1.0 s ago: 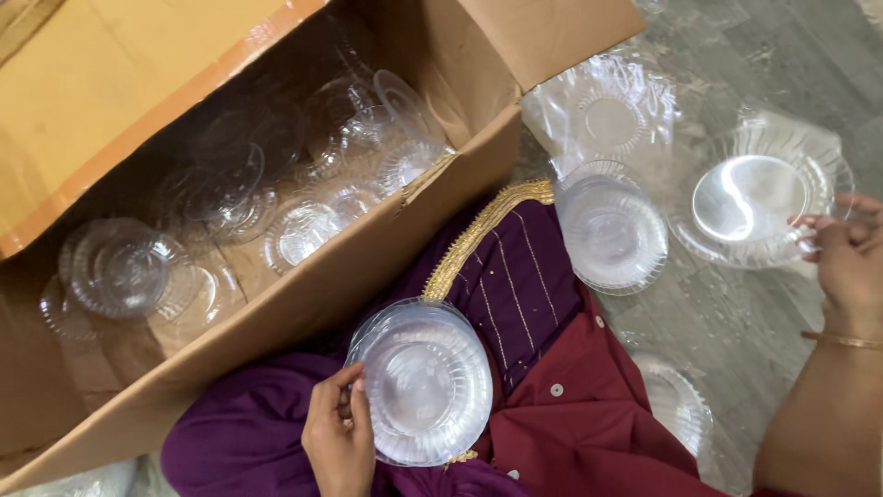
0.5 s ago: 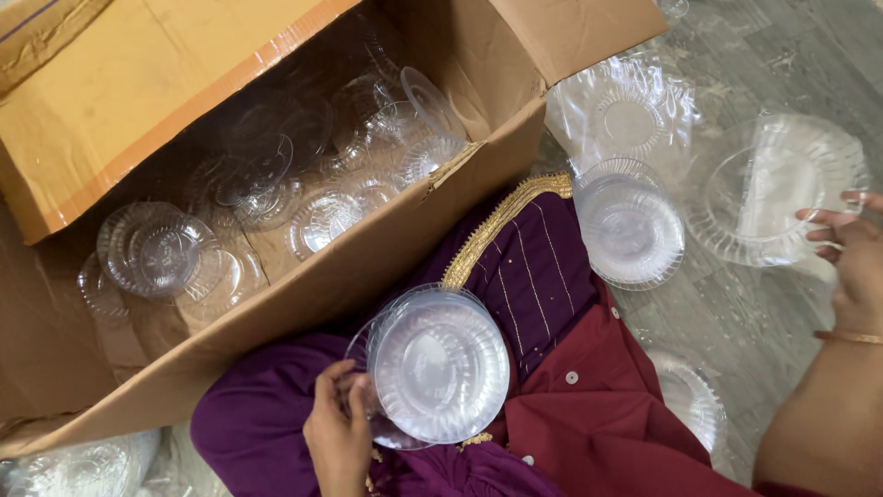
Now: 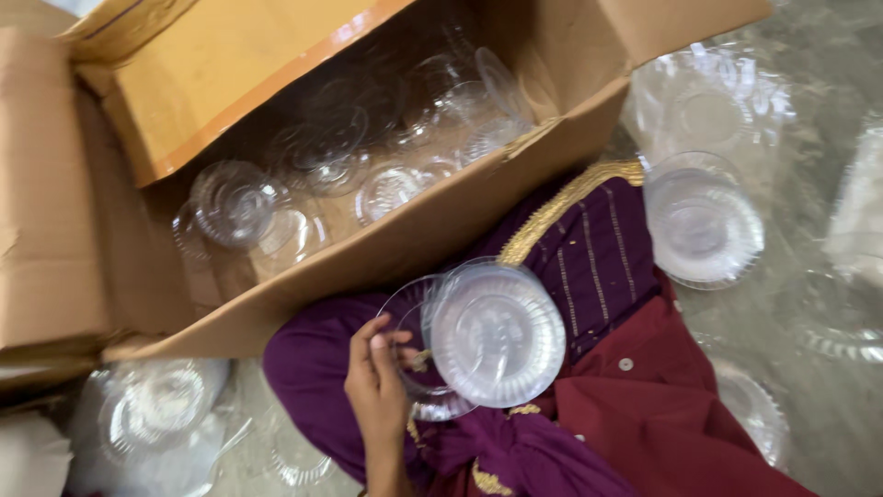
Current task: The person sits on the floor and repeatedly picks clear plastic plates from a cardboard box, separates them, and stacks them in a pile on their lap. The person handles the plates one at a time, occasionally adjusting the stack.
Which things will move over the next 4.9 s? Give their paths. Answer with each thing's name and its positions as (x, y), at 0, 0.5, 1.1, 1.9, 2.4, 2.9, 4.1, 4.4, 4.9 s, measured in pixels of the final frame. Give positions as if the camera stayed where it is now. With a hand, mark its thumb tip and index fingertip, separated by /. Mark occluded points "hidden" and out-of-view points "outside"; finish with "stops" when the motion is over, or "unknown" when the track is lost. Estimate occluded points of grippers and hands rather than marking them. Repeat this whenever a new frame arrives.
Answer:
clear plastic plate, built into a small stack: (439, 348) (393, 383) (472, 352) (492, 348) (419, 384) (493, 367) stops
clear plastic plate: hidden hidden (599, 273) (535, 320) hidden hidden hidden hidden hidden
clear plastic plate: hidden hidden hidden hidden hidden hidden (573, 265) (522, 315) hidden
left hand: (383, 335)/(388, 317) (310, 403)/(309, 370) (382, 345)/(409, 314) (402, 344)/(425, 316) (368, 386)/(360, 340) (427, 347)/(432, 316) (395, 336)/(445, 303) (439, 357)/(441, 312) (414, 339)/(445, 308)

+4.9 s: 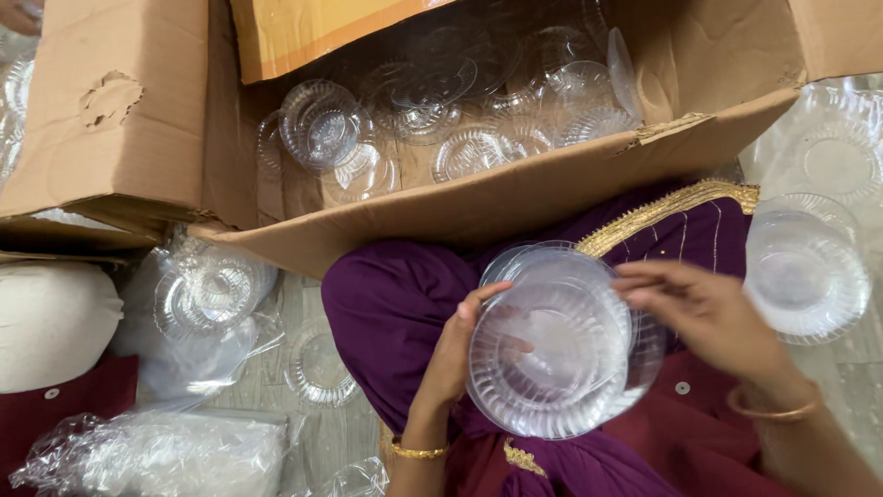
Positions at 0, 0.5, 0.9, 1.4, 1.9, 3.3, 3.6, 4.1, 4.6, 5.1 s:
clear plastic plate, built into a small stack: (546, 356) (522, 357) (546, 355) (604, 358) (704, 327) (620, 390) (608, 390) (636, 399) (623, 395) (609, 388)
clear plastic plate: hidden (676, 223) (555, 348) hidden hidden hidden hidden hidden hidden hidden
left hand: (471, 306)/(505, 285) (464, 319)/(479, 288) (489, 310)/(505, 288) (495, 284)/(502, 269) (426, 271)/(427, 247) (502, 295)/(487, 271) (487, 303)/(500, 294) (470, 281)/(469, 275) (518, 299)/(503, 280) (506, 317)/(514, 314)
right hand: (656, 284)/(645, 259) (734, 230)/(737, 217) (590, 310)/(586, 284) (634, 334)/(609, 308) (746, 306)/(728, 276) (650, 374)/(629, 339) (655, 380)/(633, 344) (685, 398)/(655, 361) (672, 391)/(648, 342) (657, 384)/(636, 344)

